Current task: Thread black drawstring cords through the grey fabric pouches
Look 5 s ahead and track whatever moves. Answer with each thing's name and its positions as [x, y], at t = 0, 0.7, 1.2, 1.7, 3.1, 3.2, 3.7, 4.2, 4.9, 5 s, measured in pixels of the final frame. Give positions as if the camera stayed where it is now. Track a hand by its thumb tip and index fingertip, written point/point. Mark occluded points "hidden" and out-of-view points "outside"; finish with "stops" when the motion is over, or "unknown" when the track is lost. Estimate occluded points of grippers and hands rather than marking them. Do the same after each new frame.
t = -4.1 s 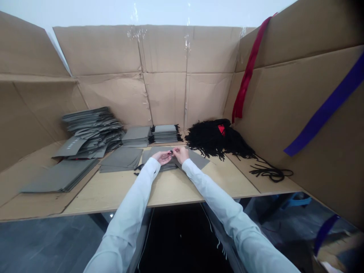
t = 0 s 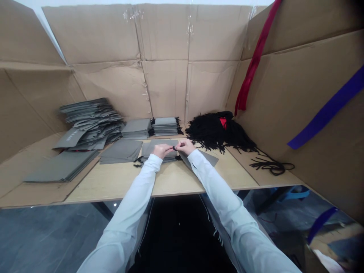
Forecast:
grey drawstring pouch: [201, 159] [203, 160] [203, 159] [202, 159] [195, 161] [196, 162] [195, 163] stops
right hand: [175, 148]/[178, 149] [176, 148]/[179, 147] [176, 148]/[179, 148] [175, 150]/[176, 150] [173, 149]/[171, 144] [173, 150]/[172, 145] [174, 149]/[173, 147] [176, 149]/[174, 147] [177, 150]/[178, 150] [177, 150]/[178, 150]

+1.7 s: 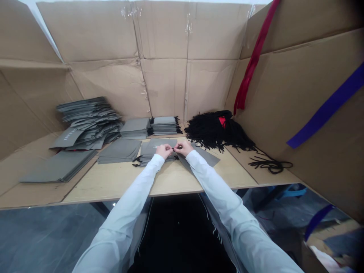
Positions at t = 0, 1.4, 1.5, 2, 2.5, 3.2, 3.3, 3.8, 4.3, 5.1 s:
grey drawstring pouch: [201, 159] [194, 160] [195, 161] [194, 162] stops
left hand: [172, 150]/[173, 150] [169, 145]/[169, 150] [170, 146]/[169, 150] [170, 147]/[169, 151] [170, 144]/[170, 149] [174, 147]/[174, 148] [173, 147]/[174, 149] [173, 146]/[174, 148] [170, 143]/[171, 145] [173, 143]/[171, 149]
right hand: [174, 150]/[175, 150] [172, 149]/[170, 144] [172, 149]/[171, 144] [173, 149]/[172, 146] [175, 148]/[173, 146] [177, 149]/[177, 149] stops

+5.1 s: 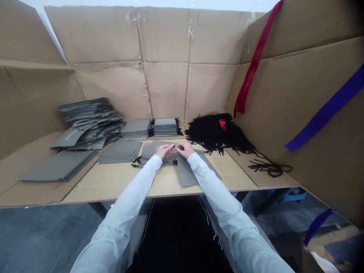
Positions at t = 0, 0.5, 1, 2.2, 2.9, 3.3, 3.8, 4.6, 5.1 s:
left hand: [173, 144]/[172, 150] [172, 141]/[168, 149] [170, 141]/[166, 149] [174, 152]/[175, 149] [175, 153]/[174, 148] [173, 147]/[171, 154] [167, 141]/[171, 145] [175, 151]/[175, 148] [174, 151]/[175, 148]

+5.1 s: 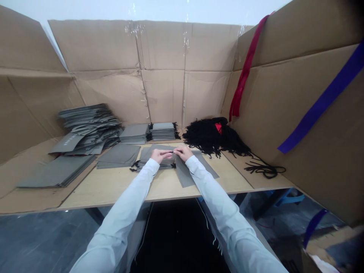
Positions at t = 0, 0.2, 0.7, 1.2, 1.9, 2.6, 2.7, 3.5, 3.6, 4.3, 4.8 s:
grey drawstring pouch: [193, 168] [194, 168] [195, 170] [196, 168] [195, 169] [192, 169] [189, 169] [168, 166] [168, 166] [169, 171] [180, 177]
left hand: [172, 155]/[172, 152] [173, 160]/[171, 147] [175, 157]/[174, 152] [172, 156]/[170, 161] [171, 154]/[171, 148] [172, 155]/[171, 153] [169, 153]/[169, 152] [142, 147]/[147, 148] [142, 147]/[147, 147] [158, 155]/[158, 151] [168, 156]/[168, 151]
right hand: [174, 151]/[172, 153] [175, 151]/[174, 153] [174, 154]/[173, 155] [175, 153]/[174, 154] [175, 153]/[174, 154] [172, 153]/[172, 154] [173, 153]/[172, 151] [191, 158]/[191, 156] [191, 160]/[191, 158] [163, 158]/[159, 152] [170, 154]/[168, 151]

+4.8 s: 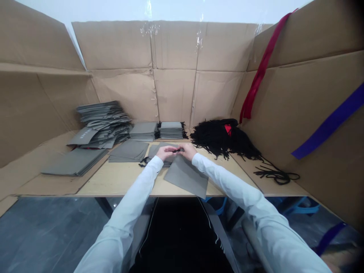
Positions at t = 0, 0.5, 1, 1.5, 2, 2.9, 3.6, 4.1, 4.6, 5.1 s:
grey drawstring pouch: [187, 175] [184, 177] [187, 177] [197, 169] [195, 176] [195, 179] [196, 178] [183, 172] [191, 122] [167, 153]
left hand: [176, 154]/[176, 150] [175, 152]/[174, 151] [174, 151]/[173, 150] [156, 144]/[155, 144] [179, 153]/[178, 146] [179, 154]/[179, 159] [169, 145]/[172, 151] [171, 148]/[169, 148] [137, 148]/[137, 144] unknown
right hand: [178, 152]/[176, 150] [172, 153]/[172, 154] [174, 151]/[173, 153] [192, 143]/[190, 145] [180, 150]/[180, 153] [181, 154]/[182, 156] [182, 153]/[182, 156] [185, 154]/[183, 151] [202, 133]/[202, 135] [161, 159]/[162, 159]

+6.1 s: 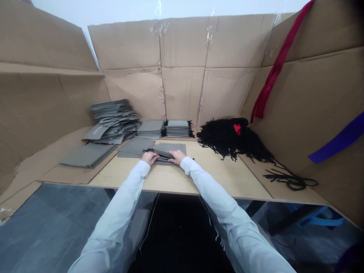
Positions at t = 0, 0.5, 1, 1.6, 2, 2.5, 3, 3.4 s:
grey drawstring pouch: [169, 150] [169, 150] [169, 151] [169, 151] [170, 151] [170, 151] [179, 142] [179, 141]
stack of grey drawstring pouches: [168, 155] [168, 155] [168, 156] [169, 156] [169, 156] [170, 156] [179, 145] [178, 145]
left hand: [159, 156]/[159, 157] [157, 157]/[154, 158] [144, 153]/[144, 161] [157, 163]/[157, 155] [151, 158]/[155, 151] [160, 167]/[161, 161] [172, 154]/[172, 150] [157, 148]/[157, 142]
right hand: [168, 161]/[167, 154] [171, 154]/[168, 149] [167, 157]/[167, 152] [166, 163]/[165, 160] [168, 159]/[169, 159] [170, 169]/[169, 160] [181, 154]/[180, 147] [178, 154]/[177, 146]

